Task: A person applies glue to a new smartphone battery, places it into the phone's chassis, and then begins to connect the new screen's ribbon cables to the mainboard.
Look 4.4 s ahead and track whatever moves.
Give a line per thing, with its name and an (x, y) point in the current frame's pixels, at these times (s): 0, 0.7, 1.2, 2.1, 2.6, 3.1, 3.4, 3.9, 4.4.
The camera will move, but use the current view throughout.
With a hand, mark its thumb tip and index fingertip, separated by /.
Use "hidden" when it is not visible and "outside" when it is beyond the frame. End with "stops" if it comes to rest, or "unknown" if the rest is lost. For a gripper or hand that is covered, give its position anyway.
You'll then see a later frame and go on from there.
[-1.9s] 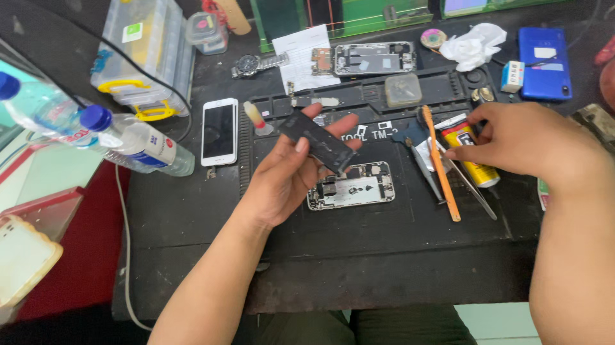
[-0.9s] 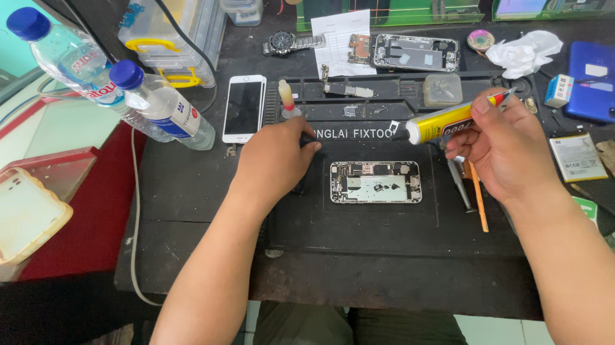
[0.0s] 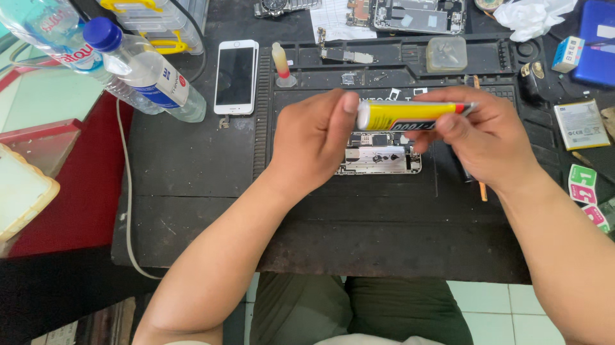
black phone battery: hidden hidden hidden (316, 118) (383, 118) (388, 132) (387, 132) (383, 128) (379, 129)
yellow T-7000 glue tube: (411, 116) (411, 113) (470, 62) (498, 53) (488, 79) (442, 123) (443, 120) (448, 116) (454, 120)
black glue tube cap: hidden (354, 110) (348, 112) (340, 116) stops
left hand: (348, 101)/(337, 129) (361, 116)/(359, 111) (347, 116)/(337, 112) (317, 129)/(305, 126) (331, 90)/(371, 72) (329, 98)/(381, 83) (324, 99)/(382, 83) (318, 97)/(381, 83) (314, 95)/(382, 83)
right hand: (442, 121)/(419, 101) (424, 136)/(433, 109) (469, 80)/(490, 48) (521, 55)/(504, 48) (529, 65)/(495, 60) (449, 120)/(440, 103) (452, 121)/(443, 101) (455, 115)/(446, 97) (460, 118)/(451, 101)

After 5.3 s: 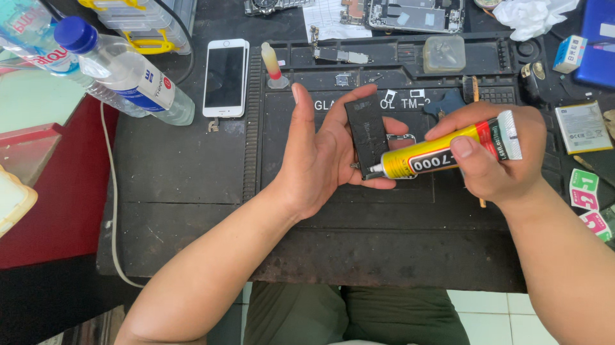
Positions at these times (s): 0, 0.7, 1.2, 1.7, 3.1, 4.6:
black phone battery: (368, 135) (367, 134) (373, 145) (378, 155) (363, 134) (326, 125)
yellow T-7000 glue tube: (448, 151) (460, 142) (473, 133) (477, 113) (440, 130) (518, 58)
left hand: (295, 92)/(378, 90) (292, 90)/(377, 86) (307, 95)/(389, 97) (315, 94)/(401, 112) (292, 86)/(372, 88) (302, 70)/(345, 85)
right hand: (456, 138)/(434, 136) (469, 127)/(447, 124) (489, 114)/(460, 115) (501, 90)/(472, 95) (454, 112)/(431, 115) (553, 60)/(530, 34)

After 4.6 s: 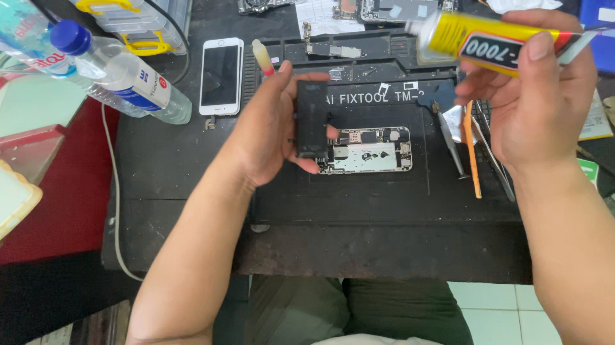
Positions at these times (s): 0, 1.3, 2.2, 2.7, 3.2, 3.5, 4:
black phone battery: (311, 119) hidden (278, 142) stops
yellow T-7000 glue tube: (500, 46) (294, 90) (362, 161) (365, 164) (364, 162) (364, 162) (357, 159)
black glue tube cap: hidden hidden (410, 46) (410, 61) (409, 63) stops
left hand: (286, 65)/(333, 80) (260, 54)/(317, 38) (374, 151)/(393, 94) (375, 157)/(394, 100) (373, 153)/(392, 100) (373, 151)/(389, 101) (363, 133)/(391, 99)
right hand: (532, 46)/(512, 22) (335, 116)/(329, 113) (417, 59)/(414, 36) (412, 78)/(416, 53) (408, 82)/(414, 56) (402, 86)/(414, 60) (406, 88)/(415, 61)

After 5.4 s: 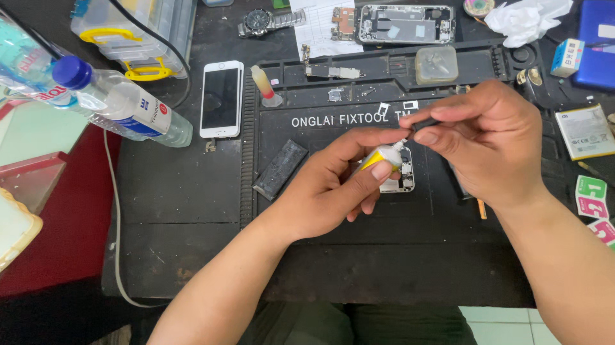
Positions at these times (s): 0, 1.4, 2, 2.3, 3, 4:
yellow T-7000 glue tube: (377, 166) (379, 187) (359, 175) (355, 178) (386, 135) (505, 153)
black glue tube cap: (423, 126) (437, 148) (396, 161) (393, 168) hidden hidden
left hand: (382, 169)/(402, 136) (379, 187)/(407, 154) (379, 188)/(366, 135) (375, 194)/(360, 142) (357, 168)/(326, 96) (297, 184)/(274, 138)
right hand: (420, 135)/(444, 121) (441, 159)/(463, 146) (413, 158)/(402, 150) (393, 177)/(400, 161) (452, 96)/(446, 130) (469, 75)/(493, 81)

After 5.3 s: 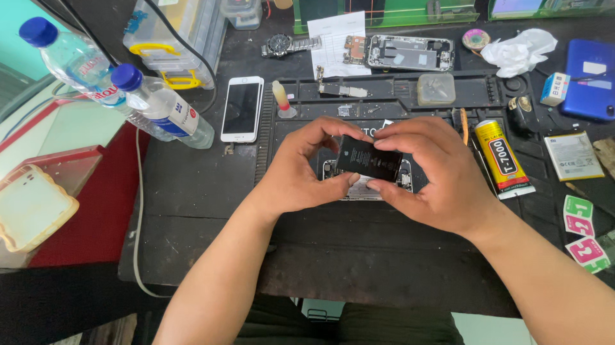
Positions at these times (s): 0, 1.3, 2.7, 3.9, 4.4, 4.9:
black phone battery: (370, 159) (358, 186) (375, 190) stops
left hand: (351, 174)/(359, 139) (327, 165)/(322, 161) (367, 186)/(350, 163) stops
right hand: (370, 183)/(379, 144) (374, 200)/(368, 182) (395, 182)/(393, 157) (400, 185)/(387, 177) (394, 201)/(386, 173) (391, 201)/(384, 166)

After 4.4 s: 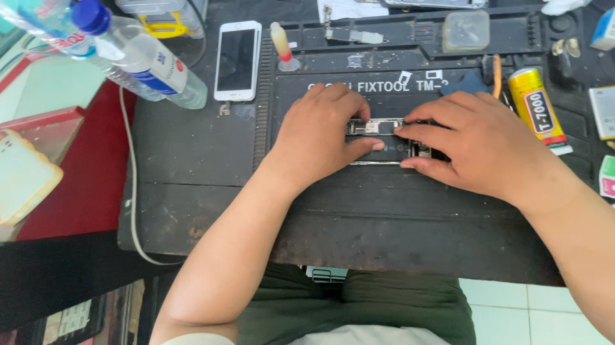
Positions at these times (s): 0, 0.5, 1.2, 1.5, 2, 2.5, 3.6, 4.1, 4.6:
black phone battery: (389, 149) (389, 148) (389, 149) (388, 149) (403, 140) (414, 156) (402, 148) (390, 162) (393, 159)
open white phone chassis with mainboard: (386, 141) (386, 140) (387, 142) (385, 141) (409, 124) (418, 141) (408, 136) (395, 155) (389, 154)
left hand: (380, 146)/(360, 121) (379, 146)/(358, 123) (379, 146)/(357, 125) (380, 146)/(360, 121) (402, 124)/(392, 125) (405, 128)/(409, 126) (396, 114)/(394, 132) (397, 169)/(392, 109) (400, 147)/(395, 99)
right hand: (408, 164)/(400, 132) (404, 164)/(398, 125) (403, 163)/(405, 133) (403, 169)/(401, 131) (425, 127)/(428, 71) (417, 137)/(428, 85) (413, 138)/(433, 71) (402, 152)/(427, 114) (417, 128)/(435, 101)

